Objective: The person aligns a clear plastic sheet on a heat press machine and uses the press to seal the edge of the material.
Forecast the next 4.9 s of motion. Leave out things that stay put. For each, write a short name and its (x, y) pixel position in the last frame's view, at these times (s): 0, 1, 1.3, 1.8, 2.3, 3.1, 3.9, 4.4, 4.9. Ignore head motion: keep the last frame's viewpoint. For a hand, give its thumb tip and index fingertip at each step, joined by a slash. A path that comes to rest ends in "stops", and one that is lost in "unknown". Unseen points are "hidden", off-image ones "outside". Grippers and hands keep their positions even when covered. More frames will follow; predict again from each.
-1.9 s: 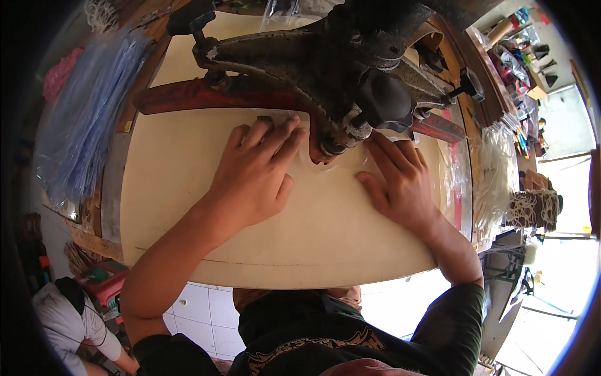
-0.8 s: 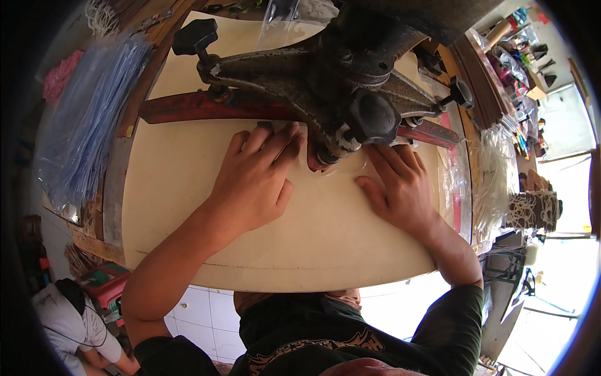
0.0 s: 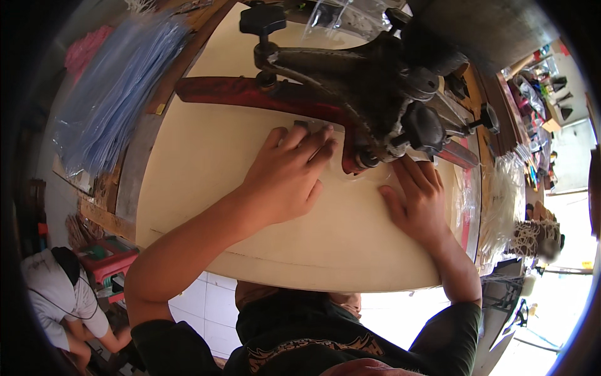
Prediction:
left hand: (309, 176)/(329, 142) (313, 176)/(328, 144) (308, 176)/(327, 143) (307, 175)/(329, 141) (309, 175)/(327, 144) (308, 176)/(329, 142) (309, 176)/(328, 142) (308, 175)/(326, 143) (301, 167)/(319, 149)
right hand: (385, 189)/(396, 155) (386, 189)/(397, 155) (385, 189)/(396, 155) (385, 189)/(397, 154) (385, 189)/(396, 155) (385, 189)/(397, 154) (385, 188)/(397, 154) (386, 188)/(397, 159) (387, 193)/(391, 181)

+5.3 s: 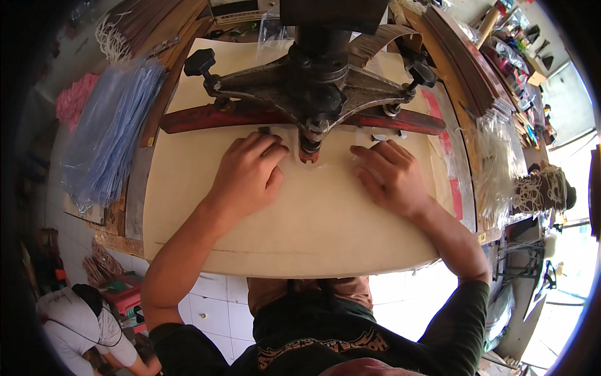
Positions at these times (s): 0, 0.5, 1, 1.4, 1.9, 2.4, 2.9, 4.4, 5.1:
left hand: (272, 166)/(282, 153) (273, 163)/(284, 152) (274, 163)/(284, 153) (271, 183)/(278, 168) (170, 208)/(170, 197) (160, 209)/(162, 202) (157, 213)/(159, 207) unknown
right hand: (358, 171)/(357, 153) (329, 199)/(329, 173) (330, 198)/(328, 172) (359, 220)/(346, 204) (444, 211)/(442, 202) (461, 217)/(453, 211) (463, 219)/(455, 213) (460, 215)/(455, 210) (459, 214)/(455, 209)

